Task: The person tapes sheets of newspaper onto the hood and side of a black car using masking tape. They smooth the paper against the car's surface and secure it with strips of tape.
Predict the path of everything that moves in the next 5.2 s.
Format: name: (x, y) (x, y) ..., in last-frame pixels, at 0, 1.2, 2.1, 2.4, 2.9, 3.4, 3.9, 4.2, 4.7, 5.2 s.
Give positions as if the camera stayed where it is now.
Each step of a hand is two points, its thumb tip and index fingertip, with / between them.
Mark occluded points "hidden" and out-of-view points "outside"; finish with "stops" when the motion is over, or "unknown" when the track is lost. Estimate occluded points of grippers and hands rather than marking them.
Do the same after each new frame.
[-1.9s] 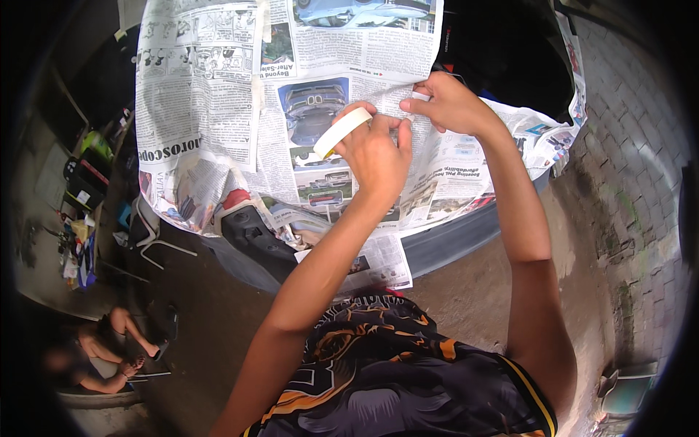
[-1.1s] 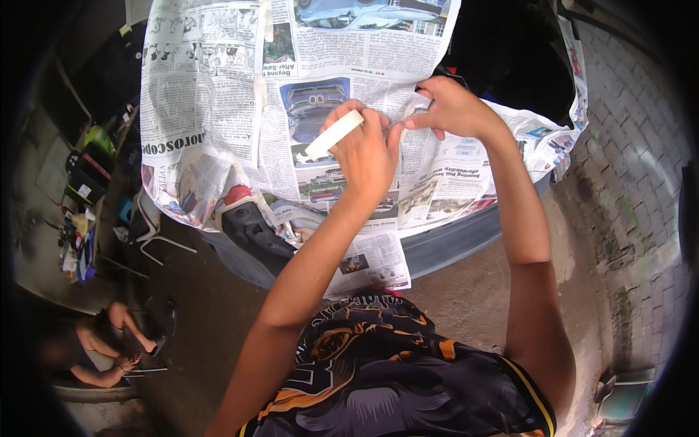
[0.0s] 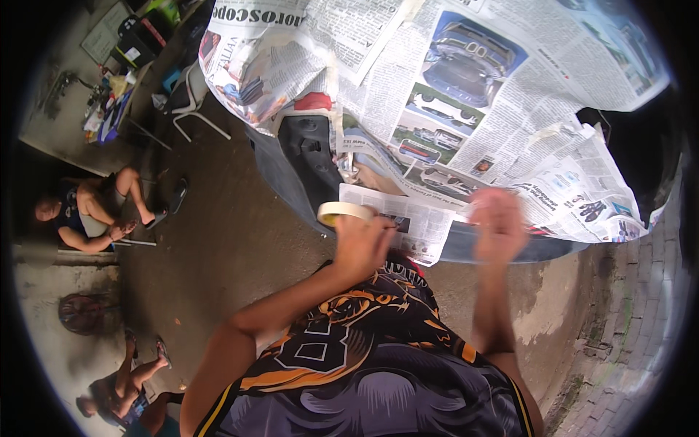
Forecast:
masking tape roll: (344, 215) (288, 239) (298, 256) (293, 266) (287, 293) (391, 318) (446, 357) (430, 359) (414, 363) (430, 349)
large newspaper sheet with photos: (398, 224) (386, 226) (358, 259) (352, 270) (353, 276) (429, 311) (462, 343) (467, 348) (433, 354) (434, 347)
left hand: (390, 232)/(388, 227) (328, 245)/(323, 235) (333, 283)/(332, 272) (334, 293)/(331, 280) (319, 299)/(319, 298) (418, 334)/(417, 329) (441, 366)/(449, 326) (423, 377)/(430, 336) (408, 370)/(420, 346) (421, 361)/(426, 355)
right hand: (479, 204)/(482, 194) (380, 221)/(380, 215) (404, 216)/(412, 197) (366, 287)/(372, 273) (390, 292)/(398, 284) (478, 342)/(491, 325) (515, 346)/(507, 342) (445, 372)/(445, 372) (421, 368)/(423, 365) (431, 356)/(432, 355)

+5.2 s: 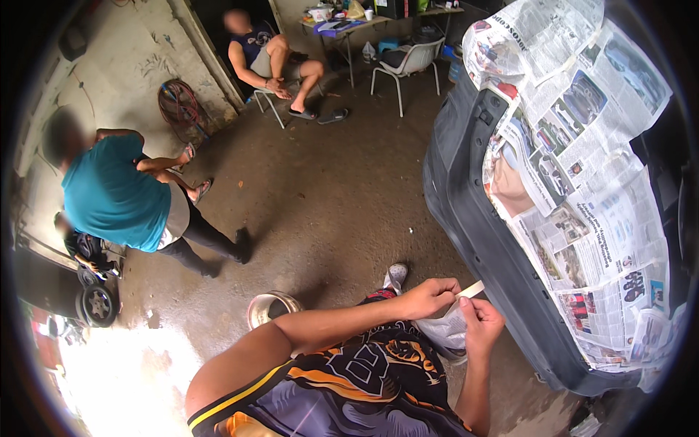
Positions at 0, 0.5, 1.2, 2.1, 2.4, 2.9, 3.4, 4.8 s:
masking tape roll: (469, 292) (471, 296) (439, 271) (447, 280) (454, 274) (470, 260) (427, 209) (484, 211)
large newspaper sheet with photos: (448, 330) (452, 337) (440, 328) (465, 316) (463, 315) (479, 306) (479, 255) (505, 224)
strip of masking tape: hidden hidden hidden hidden hidden (481, 277) hidden (514, 196)
left hand: (453, 297)/(459, 299) (456, 306)/(461, 310) (444, 291)/(448, 286) (436, 305)/(444, 301) (451, 288)/(459, 281) (463, 275)/(466, 272) (431, 205)/(427, 214) (505, 194)/(503, 196)
right hand: (465, 299)/(463, 303) (469, 305)/(469, 309) (454, 297)/(459, 287) (459, 297)/(465, 296) (461, 293)/(469, 287) (486, 282)/(491, 277) (530, 235)/(534, 232) (521, 204)/(525, 204)

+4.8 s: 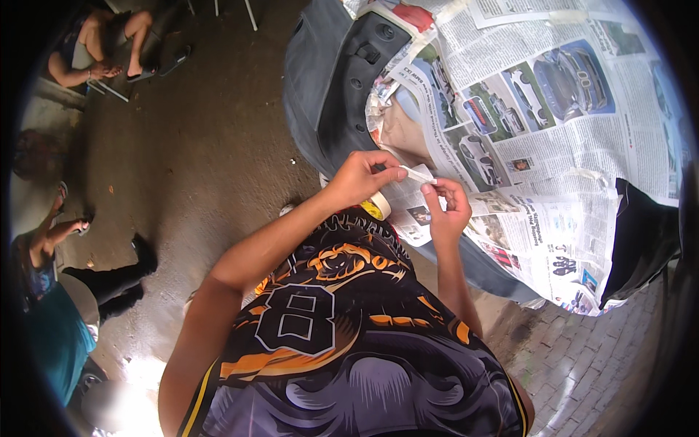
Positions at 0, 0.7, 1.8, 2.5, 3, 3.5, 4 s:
masking tape roll: (375, 204) (383, 153) (378, 154) (374, 130) (370, 115) (368, 109) (367, 110)
strip of masking tape: (417, 175) (420, 132) (413, 137) (420, 107) (421, 105) (420, 102) (421, 95)
left hand: (404, 176)/(400, 174) (418, 132)/(414, 128) (409, 134)/(402, 128) (424, 97)/(417, 95) (426, 93)/(413, 92) (421, 87)/(403, 88) (414, 85)/(401, 89)
right hand: (428, 185)/(433, 183) (451, 139)/(451, 131) (439, 115)/(432, 96) (441, 110)/(429, 88) (440, 115)/(431, 94) (444, 117)/(434, 93) (438, 123)/(434, 99)

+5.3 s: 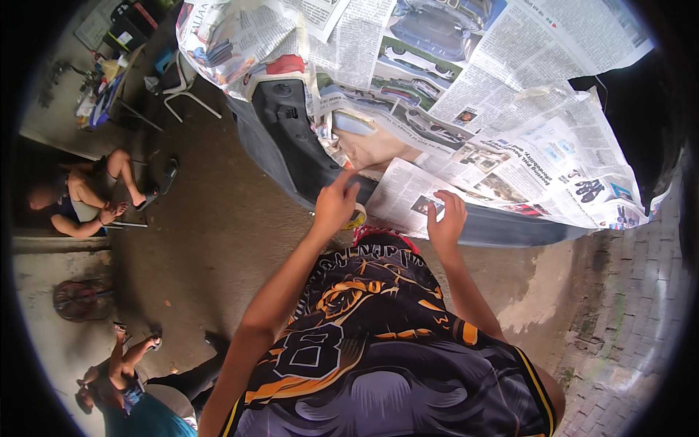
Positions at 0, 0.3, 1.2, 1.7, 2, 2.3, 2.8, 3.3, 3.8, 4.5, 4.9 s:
masking tape roll: (353, 216) (363, 171) (288, 252) (241, 310) (208, 292) (190, 255) (166, 184) hidden hidden (129, 110) (143, 108)
large newspaper sheet with photos: (411, 199) (407, 199) (328, 225) (239, 271) (205, 251) (181, 195) (177, 147) (159, 123) (153, 126) (140, 110) (140, 122)
newspaper page with crossword: hidden hidden hidden hidden hidden hidden hidden (193, 107) (184, 117) (169, 108) (162, 128)
left hand: (358, 186)/(355, 169) (366, 148)/(360, 129) (278, 227)/(281, 228) (216, 300)/(221, 300) (187, 284)/(182, 283) (190, 224)/(179, 217) (175, 178)/(177, 174) (148, 131)/(152, 136) (149, 124)/(152, 124) (143, 104)/(141, 91) (147, 124)/(150, 117)
right hand: (432, 205)/(439, 193) (438, 203)/(451, 190) (382, 247)/(376, 236) (287, 268)/(281, 262) (242, 240)/(243, 236) (193, 215)/(197, 207) (184, 170)/(190, 165) (202, 116)/(215, 116) (205, 105)/(213, 106) (192, 98)/(202, 101) (172, 127)/(180, 122)

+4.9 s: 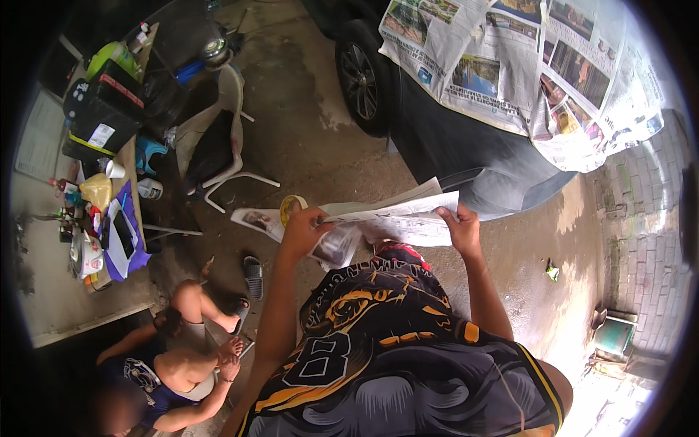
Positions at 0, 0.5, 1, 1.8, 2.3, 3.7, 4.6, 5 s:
masking tape roll: (293, 211) (302, 217) (289, 209) (331, 243) (340, 253) hidden (472, 324) (423, 313)
large newspaper sheet with photos: (322, 232) (284, 249) (337, 231) (388, 214) (384, 233) (432, 247) (478, 280) (436, 268)
newspaper page with crossword: (402, 220) (401, 217) (461, 210) (505, 225) (558, 217) (659, 100) hidden hidden
left hand: (331, 230)/(325, 217) (337, 240)/(336, 227) (323, 215)/(316, 214) (364, 233)/(356, 231) (365, 244)/(355, 243) (437, 255)/(426, 248) (468, 294)/(458, 296) (434, 287)/(426, 286)
right hand: (438, 211)/(438, 203) (453, 205)/(453, 203) (512, 213)/(510, 213) (554, 222)/(550, 218) (590, 241)/(586, 235) unknown

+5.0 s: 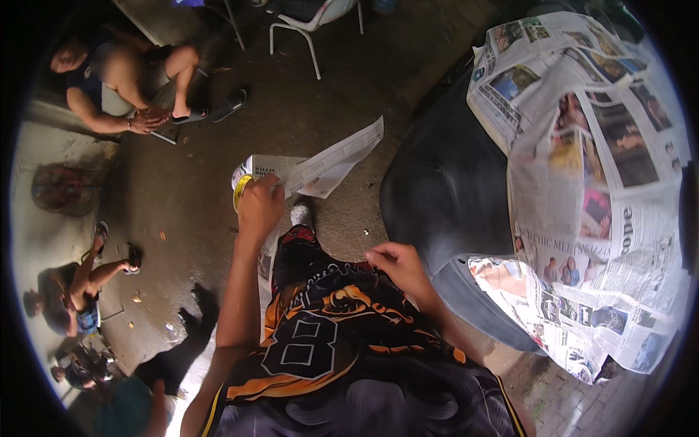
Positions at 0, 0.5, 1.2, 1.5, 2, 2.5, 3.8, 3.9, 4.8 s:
masking tape roll: (244, 192) (275, 86) outside outside outside outside outside outside outside
large newspaper sheet with photos: (300, 180) (324, 80) outside outside outside outside outside outside outside
left hand: (278, 189)/(275, 181) (307, 92)/(304, 87) outside outside outside outside outside outside outside
right hand: (376, 250)/(372, 257) (350, 133)/(350, 142) (458, 6)/(468, 6) (490, 3)/(515, 10) outside outside outside outside outside

